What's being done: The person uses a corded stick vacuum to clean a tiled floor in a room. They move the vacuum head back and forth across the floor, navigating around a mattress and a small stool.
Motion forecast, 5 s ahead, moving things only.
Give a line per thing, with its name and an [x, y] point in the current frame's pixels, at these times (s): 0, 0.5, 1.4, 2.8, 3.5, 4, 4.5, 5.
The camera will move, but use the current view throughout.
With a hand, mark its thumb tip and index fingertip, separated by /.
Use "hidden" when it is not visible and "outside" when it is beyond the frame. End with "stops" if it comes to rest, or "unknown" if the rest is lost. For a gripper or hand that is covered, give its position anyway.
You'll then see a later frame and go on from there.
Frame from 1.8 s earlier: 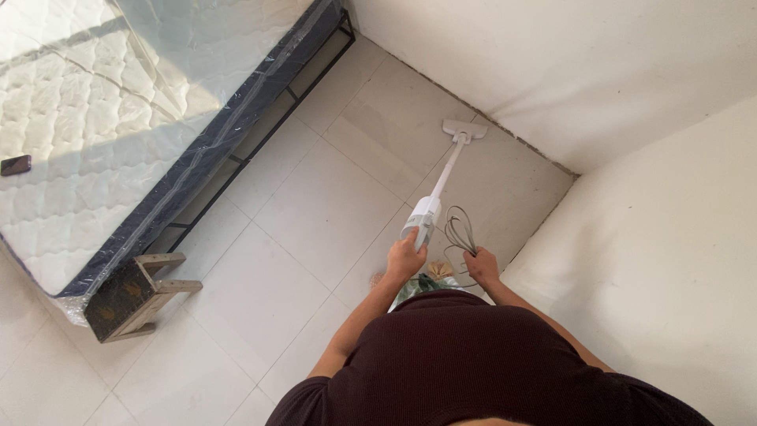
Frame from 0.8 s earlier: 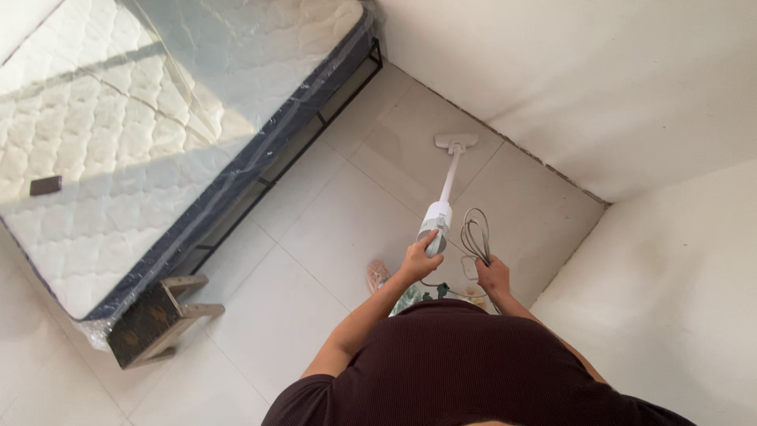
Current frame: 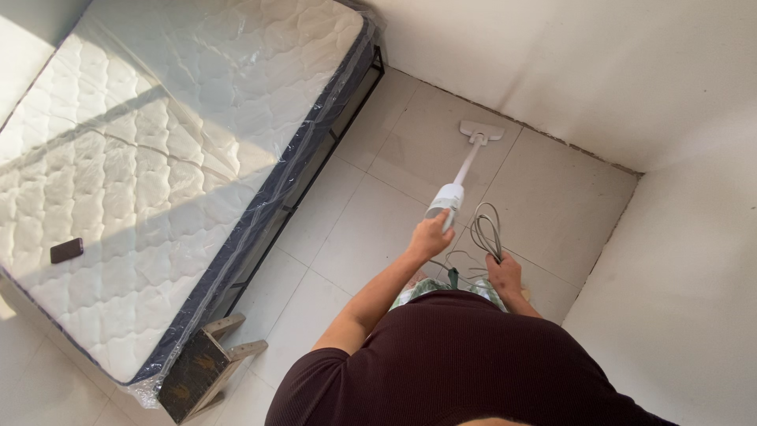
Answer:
white stick vacuum: [455, 187] [420, 208] [453, 152] [415, 135] [365, 105] [345, 136] [360, 123] [389, 165]
coiled grey power cord: [487, 232] [463, 223] [493, 170] [460, 142] [408, 153] [386, 148] [401, 152] [437, 163]
left hand: [450, 230]/[447, 210] [418, 255]/[410, 236] [447, 193]/[434, 181] [421, 179]/[409, 169] [365, 146]/[360, 132] [341, 180]/[338, 164] [361, 162]/[355, 147] [403, 207]/[390, 194]
right hand: [489, 254]/[491, 264] [469, 244]/[473, 253] [507, 188]/[511, 196] [469, 158]/[476, 167] [410, 173]/[414, 183] [391, 166]/[395, 176] [406, 171]/[411, 180] [448, 177]/[456, 185]

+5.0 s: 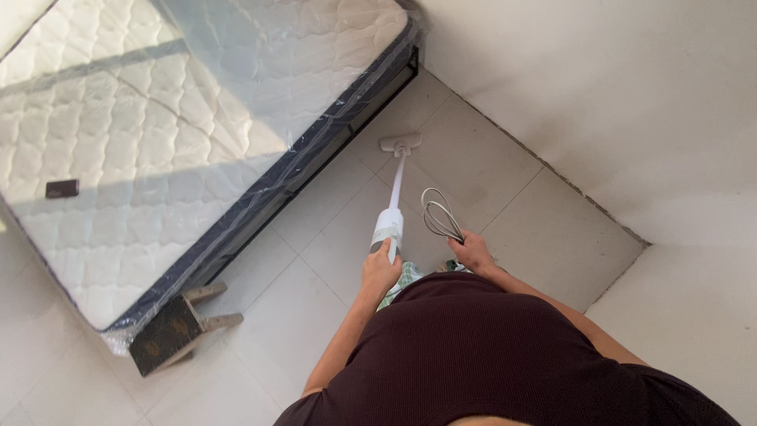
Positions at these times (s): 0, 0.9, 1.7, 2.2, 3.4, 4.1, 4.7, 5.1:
white stick vacuum: [393, 209] [409, 258] [372, 305] [370, 348] [398, 275] [425, 329] [342, 288] [312, 334]
coiled grey power cord: [441, 218] [439, 251] [425, 289] [412, 362] [474, 298] [469, 293] [421, 294] [370, 304]
left hand: [396, 257]/[387, 238] [431, 309]/[414, 288] [380, 354]/[363, 331] [391, 397]/[384, 376] [425, 300]/[414, 287] [471, 363]/[455, 349] [382, 315]/[371, 303] [337, 375]/[329, 359]
right hand: [449, 236]/[455, 245] [456, 269]/[461, 269] [438, 311]/[445, 315] [423, 385]/[429, 389] [493, 318]/[500, 318] [490, 307]/[495, 304] [438, 311]/[447, 312] [387, 319]/[398, 322]

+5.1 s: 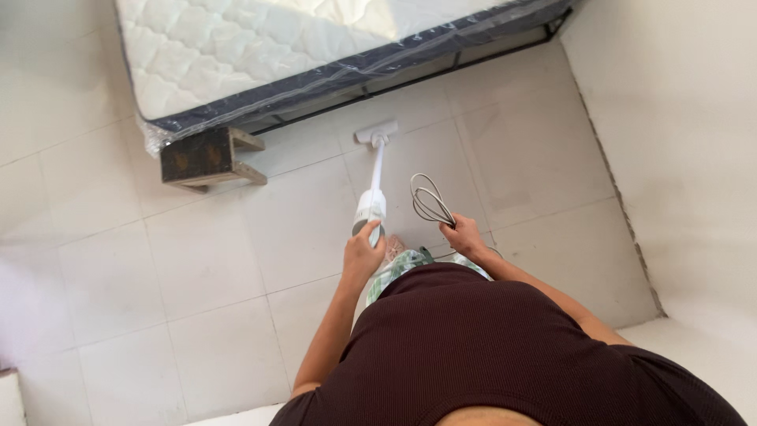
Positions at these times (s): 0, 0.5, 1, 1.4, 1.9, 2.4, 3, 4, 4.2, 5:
white stick vacuum: [375, 192] [344, 187] [337, 170] [345, 188] [370, 167] [374, 177] [334, 194] [259, 231] [266, 222] [264, 236]
coiled grey power cord: [431, 201] [385, 196] [394, 186] [403, 177] [423, 147] [425, 155] [366, 177] [322, 233] [320, 229] [310, 211]
left hand: [381, 238]/[378, 223] [361, 232]/[357, 216] [349, 215]/[346, 202] [356, 227]/[347, 215] [399, 198]/[387, 191] [407, 208]/[394, 203] [369, 231]/[359, 221] [268, 276]/[268, 262] [271, 268]/[273, 256] [279, 280]/[277, 269]
right hand: [440, 222]/[447, 231] [396, 212]/[403, 219] [406, 208]/[412, 215] [416, 194]/[422, 199] [442, 163]/[449, 167] [446, 167]/[454, 170] [386, 190]/[397, 193] [328, 254]/[334, 262] [325, 250]/[332, 259] [326, 227]/[338, 231]

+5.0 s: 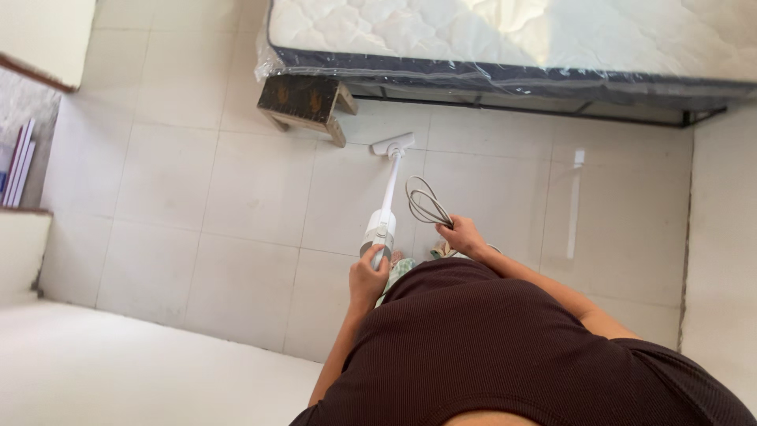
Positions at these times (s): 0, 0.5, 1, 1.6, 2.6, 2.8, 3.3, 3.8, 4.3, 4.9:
white stick vacuum: [384, 211] [380, 186] [348, 229] [305, 215] [226, 236] [214, 238] [212, 200] [187, 186] [153, 205] [147, 216]
coiled grey power cord: [427, 204] [431, 211] [391, 221] [338, 235] [273, 233] [263, 223] [255, 203] [215, 209] [216, 209] [215, 217]
left hand: [383, 258]/[382, 247] [393, 226]/[389, 216] [354, 271]/[351, 260] [311, 258]/[312, 246] [223, 284]/[221, 275] [204, 286]/[203, 278] [220, 254]/[219, 247] [186, 236]/[185, 216] [140, 243]/[138, 230] [138, 255]/[139, 237]
right hand: [437, 225]/[444, 233] [443, 229]/[451, 236] [405, 239]/[413, 245] [352, 252]/[360, 256] [285, 246]/[295, 247] [277, 237]/[288, 238] [267, 218]/[277, 220] [219, 227]/[228, 231] [218, 229]/[226, 234] [216, 238]/[225, 243]

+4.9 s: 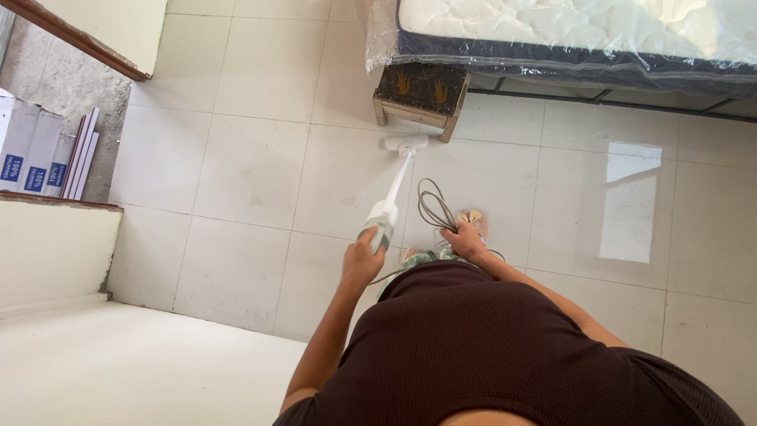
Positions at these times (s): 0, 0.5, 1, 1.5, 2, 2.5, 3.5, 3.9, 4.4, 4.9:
white stick vacuum: [388, 202] [353, 224] [344, 186] [327, 161] [322, 104] [305, 65] outside outside outside outside
coiled grey power cord: [436, 206] [393, 205] [385, 197] [359, 148] [358, 107] [352, 77] outside outside outside outside
left hand: [382, 248]/[374, 227] [353, 274]/[341, 260] [359, 229]/[347, 213] [334, 209]/[323, 195] [328, 144]/[316, 134] [308, 100]/[297, 96] outside outside outside outside
right hand: [441, 230]/[445, 236] [404, 230]/[410, 234] [398, 216]/[406, 221] [372, 166]/[378, 172] [370, 125]/[377, 134] [361, 95]/[368, 104] outside/[265, 4] outside outside outside

